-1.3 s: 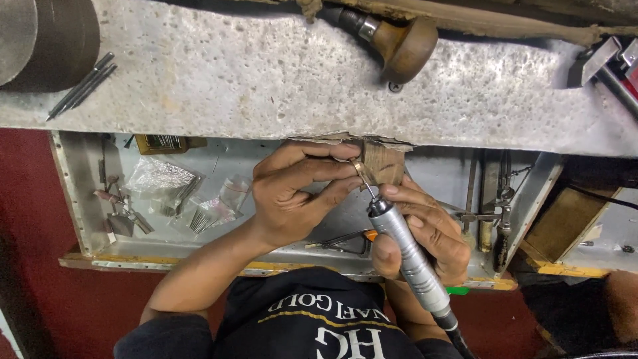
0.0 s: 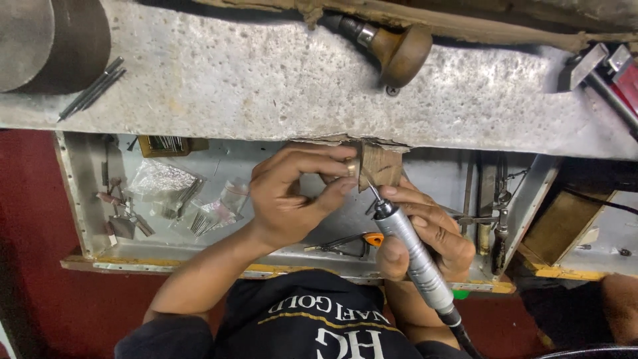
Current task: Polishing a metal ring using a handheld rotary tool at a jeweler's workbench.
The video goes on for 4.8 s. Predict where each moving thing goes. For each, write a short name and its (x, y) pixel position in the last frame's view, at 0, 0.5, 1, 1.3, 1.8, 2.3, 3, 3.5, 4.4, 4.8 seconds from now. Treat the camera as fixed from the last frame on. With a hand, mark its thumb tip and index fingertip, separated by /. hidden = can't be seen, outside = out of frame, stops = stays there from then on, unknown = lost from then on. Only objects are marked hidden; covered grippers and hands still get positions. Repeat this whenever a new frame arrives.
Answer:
small gold ring: (353, 169) (350, 177) (348, 185) (347, 190) (349, 179) (352, 178) (350, 185) (351, 182) (357, 172) (359, 172)
right hand: (388, 245)/(400, 220) (394, 242)/(407, 212) (396, 249)/(411, 218) (409, 257)/(426, 227) (385, 251)/(399, 228) (391, 251)/(403, 223) (403, 253)/(413, 221) (398, 249)/(409, 219) (389, 243)/(403, 221) (378, 247)/(400, 226)

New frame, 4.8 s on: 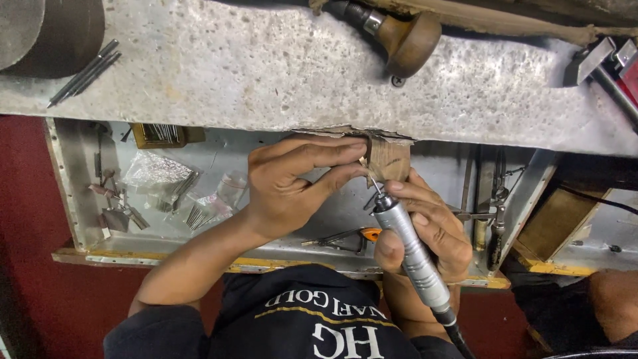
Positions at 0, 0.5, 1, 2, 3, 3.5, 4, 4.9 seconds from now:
left hand: (361, 167)/(358, 146) (359, 170)/(356, 148) (354, 169)/(352, 144) (362, 184)/(354, 149) (355, 169)/(355, 149) stops

